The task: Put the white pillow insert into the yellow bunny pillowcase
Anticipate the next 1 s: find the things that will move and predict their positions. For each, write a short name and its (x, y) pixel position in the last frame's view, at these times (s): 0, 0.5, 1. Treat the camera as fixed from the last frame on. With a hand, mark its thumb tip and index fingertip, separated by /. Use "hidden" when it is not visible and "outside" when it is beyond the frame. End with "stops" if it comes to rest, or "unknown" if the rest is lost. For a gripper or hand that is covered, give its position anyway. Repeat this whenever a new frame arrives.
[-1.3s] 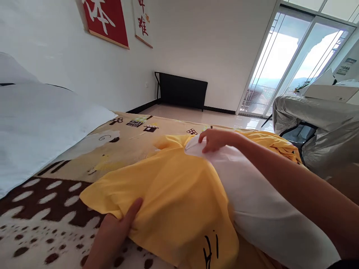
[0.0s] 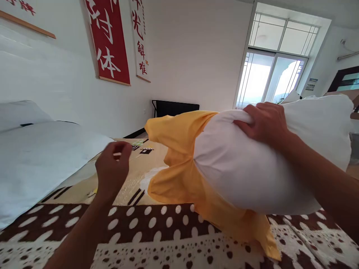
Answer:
white pillow insert: (269, 157) (250, 178) (236, 182)
yellow bunny pillowcase: (182, 161) (179, 182) (173, 189)
left hand: (135, 148)/(135, 154) (152, 154)/(167, 155) (158, 164)/(160, 169)
right hand: (235, 123)/(245, 121) (225, 142)/(232, 148) (160, 168)/(167, 164)

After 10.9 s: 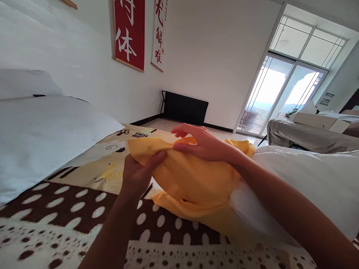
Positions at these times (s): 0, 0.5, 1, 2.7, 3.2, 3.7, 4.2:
yellow bunny pillowcase: (194, 179) (193, 180) (196, 182) (197, 181) (200, 184) (202, 184) (199, 182)
left hand: (166, 152)/(163, 148) (171, 151)/(163, 147) (177, 155)/(163, 161) (160, 164)/(171, 152) (180, 164)/(179, 154) (174, 157)/(170, 154) (174, 156)/(170, 153)
right hand: (173, 147)/(174, 143) (179, 146)/(183, 144) (188, 137)/(184, 145) (186, 140)/(178, 146) (182, 150)/(176, 151) (179, 152)/(169, 154) (181, 145)/(172, 149)

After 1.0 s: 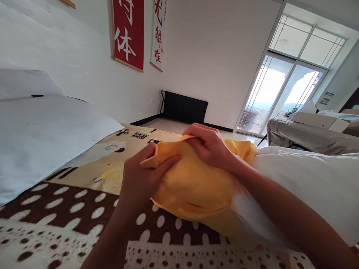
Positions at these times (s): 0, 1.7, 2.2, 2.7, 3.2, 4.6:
left hand: (176, 155)/(162, 162) (160, 164)/(171, 152) (180, 165)/(179, 154) (174, 157)/(170, 155) (174, 156)/(170, 153) (177, 153)/(162, 164)
right hand: (188, 138)/(184, 145) (186, 140)/(178, 146) (182, 150)/(176, 152) (179, 152)/(168, 155) (180, 145)/(171, 150) (192, 147)/(193, 153)

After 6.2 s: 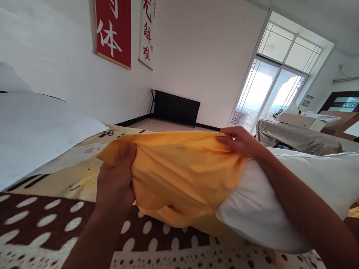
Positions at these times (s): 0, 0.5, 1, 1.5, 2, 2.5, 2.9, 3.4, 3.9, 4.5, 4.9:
white pillow insert: (275, 194) (276, 194) (271, 190) (265, 185) (255, 192) (256, 189) (261, 191) (261, 189) (259, 185) (252, 179) (256, 181)
yellow bunny pillowcase: (179, 178) (175, 176) (171, 178) (171, 181) (143, 173) (138, 172) (161, 165) (169, 171) (174, 169) (178, 173) (179, 171)
right hand: (217, 138)/(230, 143) (237, 144)/(231, 139) (232, 148)/(227, 144) (243, 143)/(239, 143) (245, 146)/(240, 143) (230, 145)/(223, 138) (243, 142)/(235, 145) (229, 149)/(226, 154) (221, 164)/(220, 166) (215, 170)/(213, 173) (212, 173)/(210, 176)

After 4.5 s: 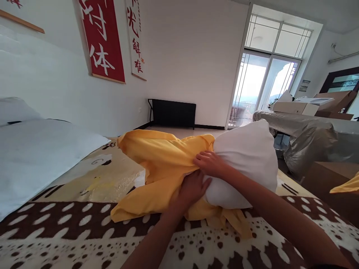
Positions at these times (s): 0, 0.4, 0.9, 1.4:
white pillow insert: (233, 168) (232, 169) (234, 178) (269, 140)
yellow bunny pillowcase: (165, 170) (163, 168) (159, 169) (168, 129)
left hand: (208, 179)/(205, 171) (192, 178)/(195, 170) (188, 188)/(185, 195) (182, 164)/(184, 157)
right hand: (198, 164)/(197, 167) (195, 167)/(194, 170) (217, 164)/(209, 145) (221, 119)/(217, 110)

